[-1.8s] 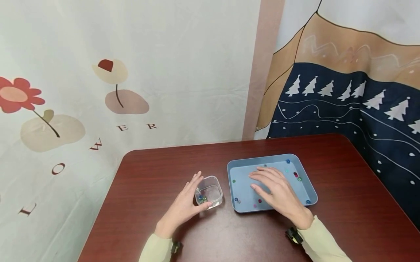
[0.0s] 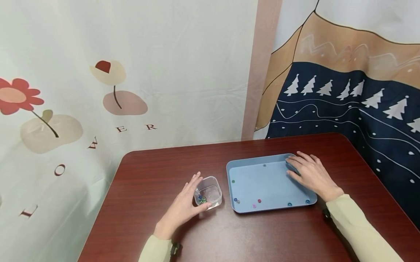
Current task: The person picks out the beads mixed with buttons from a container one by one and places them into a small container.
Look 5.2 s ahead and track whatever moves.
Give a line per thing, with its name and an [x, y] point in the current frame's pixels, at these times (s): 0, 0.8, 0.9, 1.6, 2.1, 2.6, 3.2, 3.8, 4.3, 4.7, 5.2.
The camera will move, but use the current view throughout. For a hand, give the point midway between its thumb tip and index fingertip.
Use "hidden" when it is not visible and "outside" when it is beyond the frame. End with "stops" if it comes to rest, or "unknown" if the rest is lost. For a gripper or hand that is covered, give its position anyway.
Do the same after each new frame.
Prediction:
dark blue bead: hidden hidden hidden hidden [287, 164] [288, 166] [289, 164] [278, 166] [259, 171] [241, 180] [222, 186]
right hand: [283, 168] [283, 165] [283, 165] [283, 166] [284, 168] [284, 168] [285, 166] [273, 169] [254, 175] [236, 183] [216, 188]

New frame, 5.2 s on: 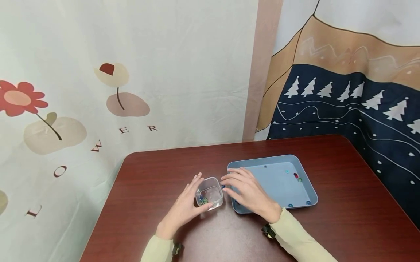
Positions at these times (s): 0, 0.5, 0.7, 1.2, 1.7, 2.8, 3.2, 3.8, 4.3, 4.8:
dark blue bead: [223, 186] [216, 186] [216, 187] [216, 187] [216, 199] hidden hidden hidden hidden hidden
right hand: [217, 188] [210, 188] [210, 189] [211, 189] [214, 187] [275, 180] [286, 181] [293, 182] stops

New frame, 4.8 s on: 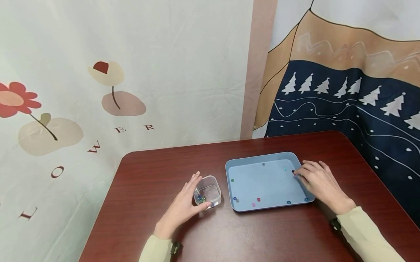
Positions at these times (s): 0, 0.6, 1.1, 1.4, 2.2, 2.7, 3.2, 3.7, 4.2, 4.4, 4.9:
green bead: [297, 176] [292, 174] [273, 178] [261, 180] [221, 188] [212, 188] [217, 193] stops
right hand: [293, 177] [288, 177] [266, 180] [254, 182] [216, 190] [207, 189] [209, 188] [217, 188] [250, 181] [263, 182] [279, 188]

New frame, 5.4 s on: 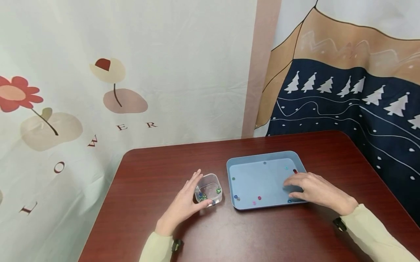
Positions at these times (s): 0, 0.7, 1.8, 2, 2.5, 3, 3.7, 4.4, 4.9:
teal blue bead: [290, 201] [290, 201] [284, 187] [284, 187] [284, 187] [284, 182] [267, 176] [240, 176] [222, 179]
right hand: [282, 193] [282, 198] [277, 189] [277, 188] [278, 190] [279, 185] [262, 180] [234, 179] [216, 182]

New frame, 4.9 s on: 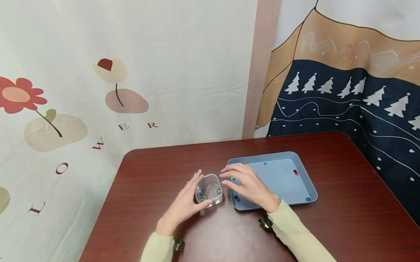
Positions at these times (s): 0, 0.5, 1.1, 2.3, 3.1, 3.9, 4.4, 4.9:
right hand: [216, 182] [209, 183] [208, 183] [237, 186] [277, 187] [295, 191] [300, 194] [298, 198]

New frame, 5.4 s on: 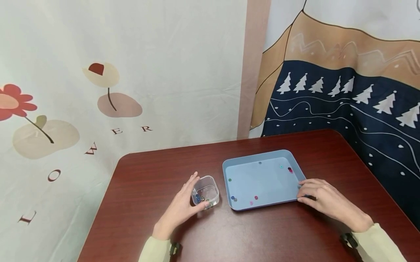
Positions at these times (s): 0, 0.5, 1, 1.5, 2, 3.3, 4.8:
blue bead: hidden [296, 174] [271, 158] [271, 158] [271, 158] [271, 158] [267, 161]
right hand: [293, 202] [295, 198] [293, 199] [287, 178] [275, 164] [263, 162] [264, 165]

